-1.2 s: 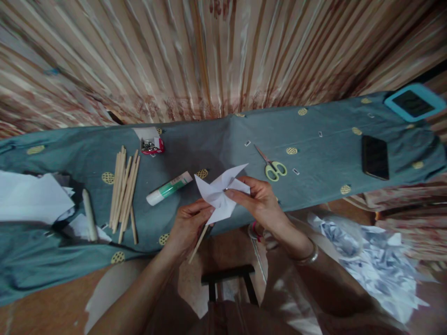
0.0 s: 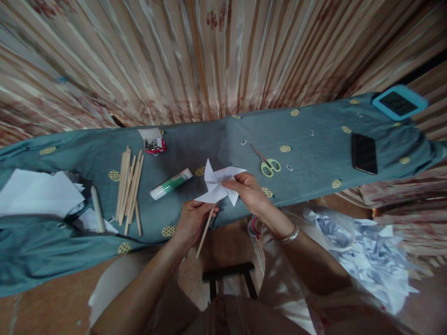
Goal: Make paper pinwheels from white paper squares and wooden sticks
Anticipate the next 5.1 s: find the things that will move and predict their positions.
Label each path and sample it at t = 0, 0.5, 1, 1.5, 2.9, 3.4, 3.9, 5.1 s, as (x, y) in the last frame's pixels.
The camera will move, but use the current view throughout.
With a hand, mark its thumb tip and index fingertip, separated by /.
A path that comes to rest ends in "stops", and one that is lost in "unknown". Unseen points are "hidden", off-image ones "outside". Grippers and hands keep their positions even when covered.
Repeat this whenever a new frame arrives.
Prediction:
white paper pinwheel: (219, 183) (219, 185) (217, 193) (209, 203) (218, 208) (218, 208) hidden (214, 193)
wooden stick: (208, 221) (208, 223) (212, 236) (202, 256) (218, 259) (217, 259) (218, 260) (208, 240)
left hand: (221, 202)/(217, 203) (221, 203)/(216, 202) (225, 214)/(227, 221) (215, 226)/(219, 225) (226, 230)/(227, 235) (225, 228)/(226, 235) (227, 229)/(227, 235) (223, 215)/(223, 216)
right hand: (219, 183)/(220, 181) (217, 183)/(219, 185) (217, 193)/(219, 193) (206, 207)/(216, 202) (217, 211)/(222, 203) (217, 211)/(222, 203) unknown

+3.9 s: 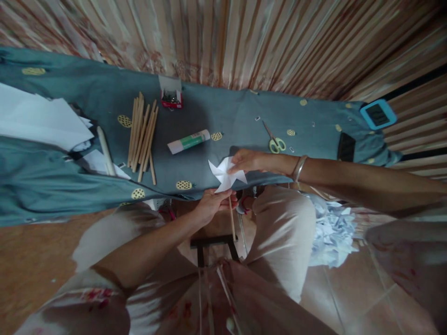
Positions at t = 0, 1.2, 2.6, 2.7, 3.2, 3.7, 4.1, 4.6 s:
white paper pinwheel: hidden (234, 151) (241, 134) (241, 133) (241, 135) (237, 137) (235, 138) (230, 137)
wooden stick: (231, 208) (230, 187) hidden hidden (230, 153) stops
left hand: (235, 189)/(235, 194) (240, 172)/(237, 176) (228, 151)/(228, 158) (228, 150)/(230, 156) (227, 125)/(227, 134) (238, 140)/(232, 140) (236, 140)/(231, 141) (234, 137)/(229, 138)

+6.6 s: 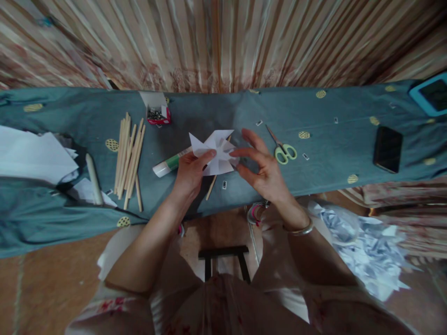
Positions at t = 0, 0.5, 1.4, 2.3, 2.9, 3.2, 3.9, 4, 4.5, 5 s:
white paper pinwheel: (215, 153) (217, 155) (222, 156) (222, 156) (215, 152) (207, 145) (210, 147) stops
left hand: (217, 150)/(214, 150) (223, 154)/(220, 154) (225, 156)/(221, 155) (226, 158)/(223, 156) (218, 153)/(217, 152) (210, 147)/(208, 145) (211, 149)/(209, 148) stops
right hand: (234, 165)/(231, 156) (229, 163)/(226, 160) (229, 161)/(228, 160) (229, 161)/(229, 161) (239, 152)/(237, 154) (256, 151)/(251, 153) (248, 165)/(242, 164) (247, 165)/(242, 164) (248, 164)/(241, 165) (248, 168)/(244, 171)

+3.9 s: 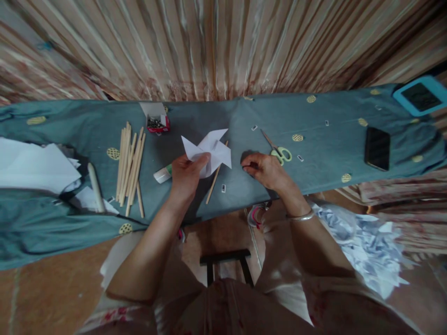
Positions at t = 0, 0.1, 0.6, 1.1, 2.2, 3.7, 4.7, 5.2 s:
white paper pinwheel: (208, 153) (208, 153) (209, 153) (209, 154) (218, 164) stops
small metal thumbtack: (243, 167) (242, 167) (242, 166) (242, 170) (224, 167) (227, 168) hidden hidden
left hand: (210, 154)/(208, 154) (210, 154)/(208, 154) (211, 154)/(208, 154) (211, 154)/(209, 155) (223, 165)/(222, 164) (229, 168)/(222, 167) (227, 169)/(221, 166) (226, 167)/(220, 163)
right hand: (246, 168)/(240, 168) (245, 168)/(240, 168) (246, 168)/(239, 168) (246, 171)/(243, 174) (226, 169)/(226, 171) (226, 169)/(226, 169) (225, 167)/(238, 131) (225, 165)/(236, 135)

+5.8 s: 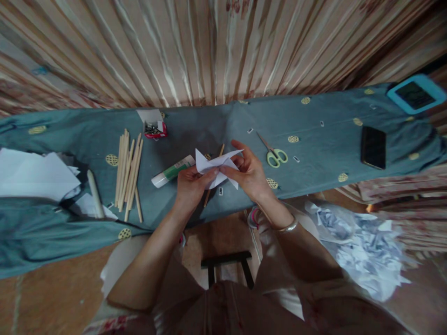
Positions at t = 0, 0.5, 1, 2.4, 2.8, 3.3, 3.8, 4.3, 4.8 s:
white paper pinwheel: (218, 167) (217, 166) (217, 166) (215, 166) (214, 166) (214, 166) (215, 165) (231, 164) (236, 174)
right hand: (219, 168)/(230, 144) (218, 167)/(228, 145) (217, 168)/(227, 147) (216, 167)/(224, 149) (214, 167)/(222, 150) (214, 169)/(221, 152) (216, 167)/(223, 153) (233, 166)/(237, 163) (239, 177)/(240, 172)

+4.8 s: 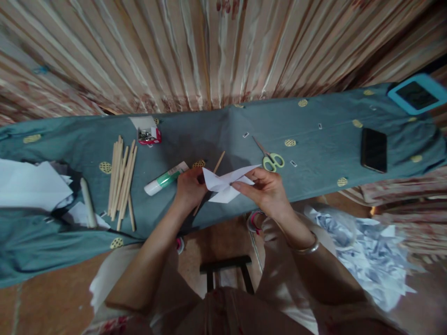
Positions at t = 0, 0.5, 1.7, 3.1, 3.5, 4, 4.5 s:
white paper pinwheel: (228, 183) (229, 195) (242, 186) (241, 176) (234, 176) (209, 199) (209, 207)
wooden stick: (210, 183) (222, 198) (232, 196) (223, 203) (213, 214) (207, 249) (212, 254)
left hand: (215, 180)/(213, 179) (229, 200)/(225, 200) (224, 200)/(229, 202) (226, 201)/(228, 194) (227, 204)/(224, 198) (217, 235)/(213, 222) (218, 243)/(215, 231)
right hand: (231, 186)/(232, 181) (240, 191)/(235, 191) (258, 187)/(250, 182) (245, 175)/(244, 172) (235, 176)/(235, 172) (214, 196)/(210, 192) (215, 202)/(211, 198)

